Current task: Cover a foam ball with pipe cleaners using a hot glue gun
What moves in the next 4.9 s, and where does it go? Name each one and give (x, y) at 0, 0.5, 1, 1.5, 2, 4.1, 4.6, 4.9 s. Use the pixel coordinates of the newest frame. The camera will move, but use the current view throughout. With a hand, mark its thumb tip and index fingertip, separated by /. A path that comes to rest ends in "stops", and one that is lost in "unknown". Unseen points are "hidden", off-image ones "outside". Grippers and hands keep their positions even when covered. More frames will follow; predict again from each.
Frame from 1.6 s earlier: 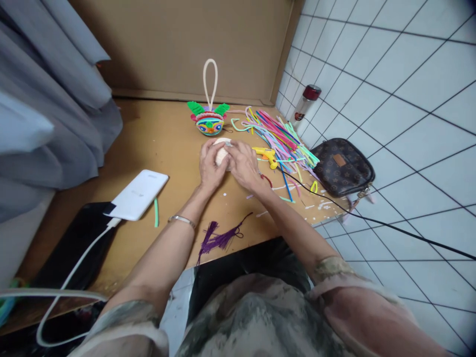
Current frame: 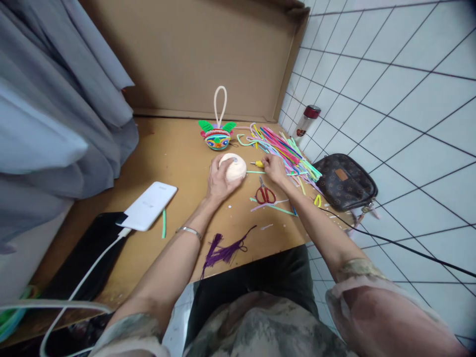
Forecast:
yellow hot glue gun: (260, 164) (260, 164) (260, 164) (260, 164) (260, 164) (273, 152) (255, 155) (255, 154)
left hand: (240, 178)/(233, 160) (240, 179)/(234, 161) (240, 179)/(233, 161) (232, 176)/(221, 159) (234, 180)/(225, 161) stops
right hand: (265, 163)/(260, 164) (258, 148)/(257, 148) (261, 145)/(259, 147) (274, 143)/(270, 147) (257, 133)/(257, 141) (271, 148)/(269, 157) (255, 161)/(258, 157) (257, 161)/(260, 157)

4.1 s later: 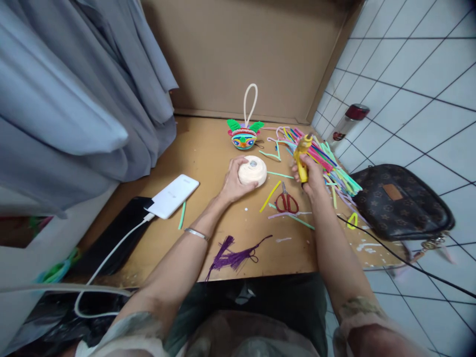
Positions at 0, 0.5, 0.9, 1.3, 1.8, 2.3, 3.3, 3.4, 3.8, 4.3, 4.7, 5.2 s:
yellow hot glue gun: (302, 156) (280, 157) (279, 156) (279, 156) (277, 157) (275, 157) (273, 158) (274, 157) (294, 163) (299, 178) stops
yellow pipe cleaner: (270, 196) (270, 196) (270, 196) (270, 196) (270, 196) (270, 196) (270, 196) (270, 196) (270, 196) (269, 204) (258, 203) (289, 167)
left hand: (254, 184)/(247, 162) (255, 183)/(249, 162) (254, 183)/(248, 161) (248, 171)/(247, 164) (248, 171)/(246, 166) (247, 172)/(246, 166) (248, 172)/(247, 165) (247, 171)/(247, 165) (247, 169)/(245, 164) (255, 177)/(242, 161) (250, 172)/(236, 159) (259, 182)/(250, 164)
right hand: (300, 151)/(296, 161) (279, 165)/(284, 161) (281, 165)/(285, 161) (280, 166)/(285, 161) (281, 166)/(285, 161) (282, 167)/(285, 162) (284, 167)/(286, 162) (284, 166)/(288, 162) (294, 168)/(297, 169) (276, 189)/(268, 191) (268, 192)/(267, 196) (275, 161)/(277, 159)

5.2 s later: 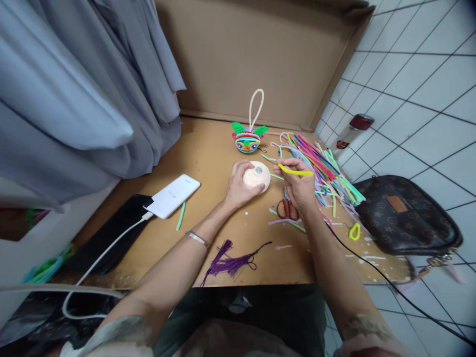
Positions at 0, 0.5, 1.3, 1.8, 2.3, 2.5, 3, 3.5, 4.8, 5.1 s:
yellow pipe cleaner: (295, 173) (295, 170) (283, 182) (283, 182) (283, 183) (283, 183) (281, 186) (285, 174) (279, 165) (279, 165)
left hand: (261, 186)/(253, 168) (261, 187)/(254, 169) (262, 188)/(255, 170) (262, 188)/(255, 170) (256, 181)/(255, 171) (253, 175)/(254, 171) (255, 174)/(254, 171) (254, 174)/(251, 171) (260, 181)/(257, 175) (258, 180)/(257, 175)
right hand: (279, 166)/(281, 164) (274, 168)/(271, 167) (267, 175)/(267, 179) (266, 177)/(265, 179) (265, 178)/(263, 181) (265, 179)/(261, 184) (262, 179)/(258, 185) (265, 174)/(267, 175) (262, 175)/(261, 167) (261, 176)/(260, 168)

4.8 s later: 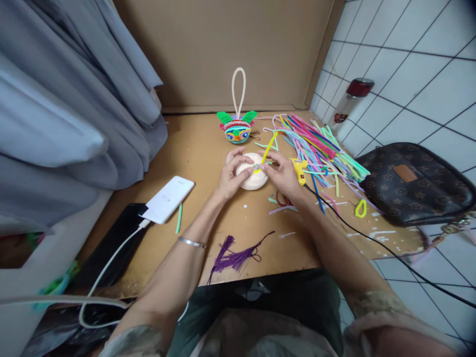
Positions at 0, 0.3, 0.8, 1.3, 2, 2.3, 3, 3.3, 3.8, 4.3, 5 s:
yellow pipe cleaner: (268, 151) (268, 150) (266, 151) (265, 152) (266, 151) (267, 150) (272, 150) (272, 153) (269, 154) (266, 153) (269, 161)
left hand: (253, 170)/(251, 165) (252, 170)/(250, 165) (248, 169)/(249, 166) (247, 165)/(248, 168) (247, 165)/(249, 165) (245, 163)/(244, 163) (257, 168)/(251, 157) (255, 169)/(250, 157) (250, 174)/(251, 159) (252, 173)/(249, 155) (251, 172)/(246, 157)
right hand: (255, 164)/(253, 156) (254, 166)/(252, 157) (255, 168)/(251, 159) (254, 168)/(250, 160) (254, 168)/(251, 159) (253, 166)/(252, 158) (258, 165)/(258, 157) (257, 164)/(259, 157) (254, 164)/(260, 165) (257, 166)/(261, 163) (258, 168)/(259, 158)

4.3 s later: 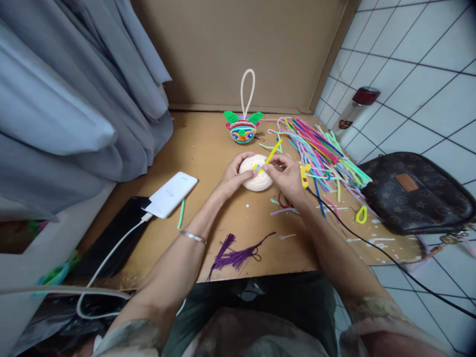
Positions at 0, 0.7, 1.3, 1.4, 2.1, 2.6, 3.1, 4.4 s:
yellow hot glue gun: (304, 174) (304, 174) (296, 166) (297, 164) (309, 145) (291, 147) stops
yellow pipe cleaner: (271, 155) (274, 162) (276, 166) (274, 167) (271, 172) (274, 172) stops
right hand: (261, 166)/(265, 164) (263, 169)/(264, 159) (289, 171)/(298, 172) unknown

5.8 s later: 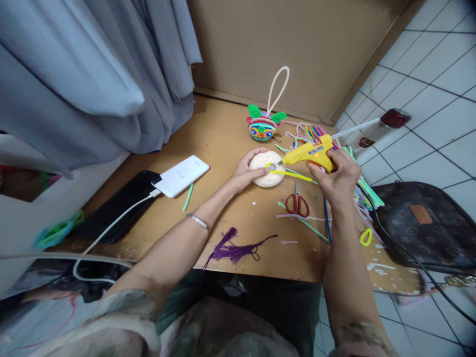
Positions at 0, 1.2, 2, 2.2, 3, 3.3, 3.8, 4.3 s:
yellow hot glue gun: (311, 154) hidden hidden hidden (318, 186) stops
yellow pipe cleaner: (290, 175) (288, 183) (288, 184) (288, 185) (287, 184) (287, 183) stops
right hand: (307, 163)/(315, 159) (282, 168)/(283, 170) (276, 170)/(280, 171) (274, 171)/(279, 172) (273, 170)/(278, 171) (275, 170)/(278, 171) stops

